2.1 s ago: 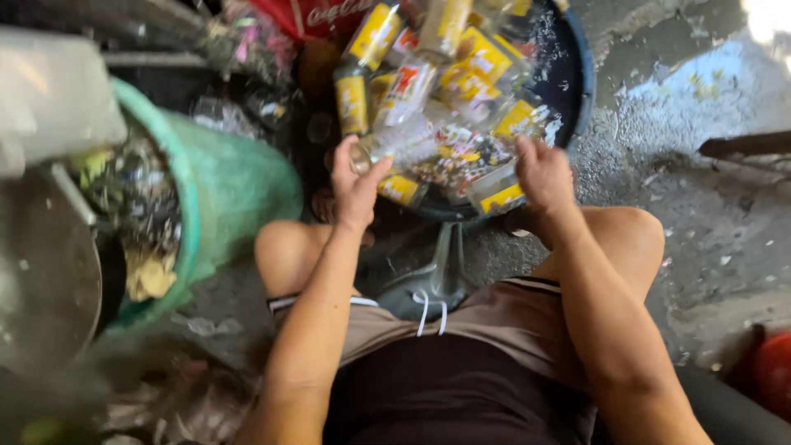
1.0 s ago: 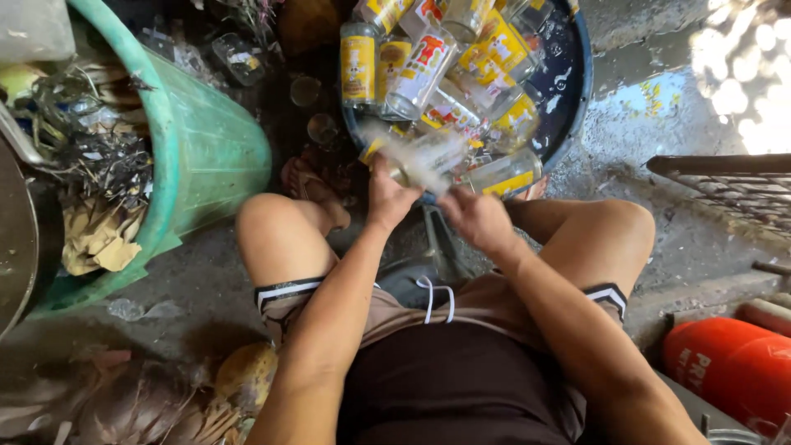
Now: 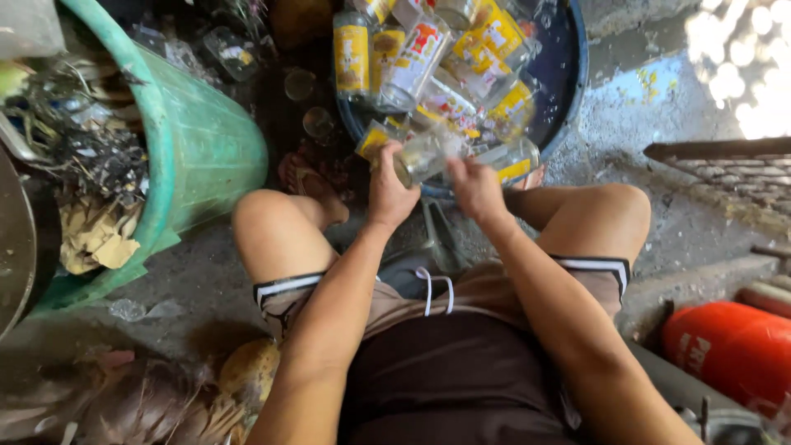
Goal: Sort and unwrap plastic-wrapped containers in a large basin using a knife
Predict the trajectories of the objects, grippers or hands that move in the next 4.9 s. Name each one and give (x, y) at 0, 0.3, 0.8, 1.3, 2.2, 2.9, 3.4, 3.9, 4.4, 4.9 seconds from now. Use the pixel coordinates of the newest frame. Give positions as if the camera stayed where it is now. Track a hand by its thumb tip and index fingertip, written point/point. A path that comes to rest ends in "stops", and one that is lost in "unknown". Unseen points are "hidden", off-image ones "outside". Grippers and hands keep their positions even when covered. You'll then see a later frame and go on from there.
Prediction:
large kitchen knife: (450, 148) (456, 150) (422, 159) (399, 167) (406, 167) (402, 165) (437, 162) (485, 165) (584, 115) (583, 71)
clear glass jar: (426, 155) (427, 155) (424, 148) (420, 146) (419, 150) (412, 150) (409, 153) (429, 158) (534, 104) (557, 89)
left hand: (413, 180)/(400, 145) (414, 180)/(394, 141) (424, 174)/(389, 143) (422, 182)/(393, 153) (388, 155)/(405, 164) (378, 153)/(400, 169) (377, 151)/(409, 176) (414, 159)/(413, 171) (540, 130)/(506, 119) (557, 116)/(540, 81)
right hand: (448, 159)/(454, 175) (457, 163)/(465, 179) (439, 183)/(450, 186) (429, 199)/(446, 200) (431, 202)/(443, 201) (428, 201)/(438, 202) (443, 186)/(451, 190) (484, 163)/(483, 179) (572, 124)/(580, 144) (582, 109)/(579, 121)

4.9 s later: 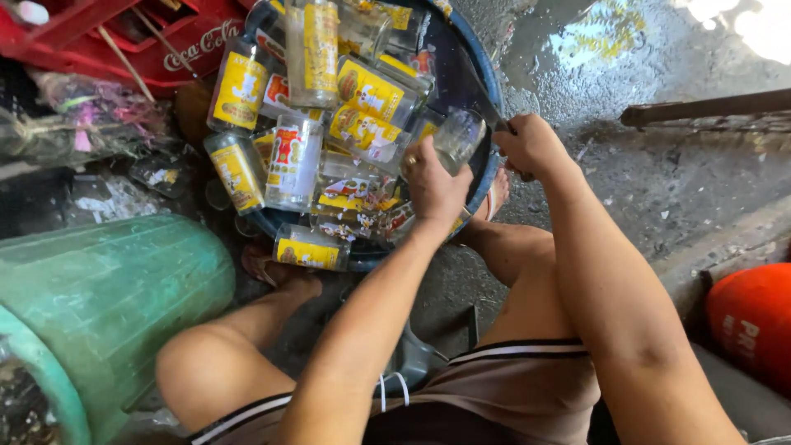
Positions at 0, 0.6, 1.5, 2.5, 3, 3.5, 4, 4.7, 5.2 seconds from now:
large kitchen knife: (486, 99) (481, 130) (459, 90) (357, 251) (346, 242) (375, 233) (363, 261) (419, 212) (391, 145)
clear glass jar: (452, 141) (422, 50) (343, 155) (330, 240) (334, 239) (336, 245) (346, 248) (333, 252) (222, 282)
left hand: (464, 169)/(430, 139) (410, 75)/(411, 22) (355, 182)/(306, 147) (345, 264)/(307, 242) (347, 265)/(311, 243) (352, 268)/(315, 246) (325, 257)/(338, 246) (308, 257)/(328, 257) (210, 273)/(214, 287)
right hand: (499, 141)/(502, 152) (491, 148)/(498, 164) (474, 151)/(477, 146) (370, 296)/(380, 280) (376, 281)/(379, 260) (372, 266)/(389, 261) (372, 293)/(382, 277) (406, 256)/(418, 255) (399, 211)/(407, 239)

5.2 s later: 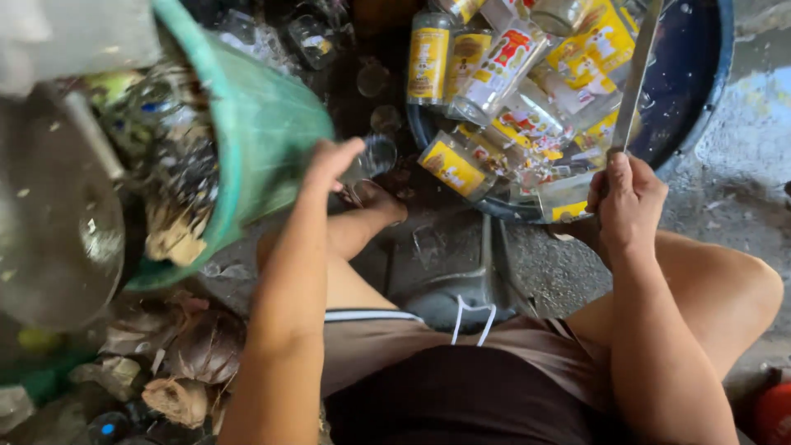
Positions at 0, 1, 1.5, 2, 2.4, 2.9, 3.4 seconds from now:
large kitchen knife: (634, 87) (577, 100) (560, 102) (567, 109) stops
clear glass jar: (373, 157) (397, 163) (405, 165) stops
glass jar with yellow label: (569, 198) (569, 198) (569, 198) (579, 196) (620, 175) (637, 144) (637, 141)
left hand: (363, 144)/(351, 161) (390, 155)/(362, 160) (326, 245)/(291, 226) (332, 236)/(307, 219) (334, 225)/(315, 206) stops
right hand: (618, 153)/(604, 186) (537, 162)/(564, 153) (524, 170)/(550, 150) (608, 201)/(571, 167) (666, 187)/(635, 149) (609, 145)/(633, 154) (615, 134)/(636, 152)

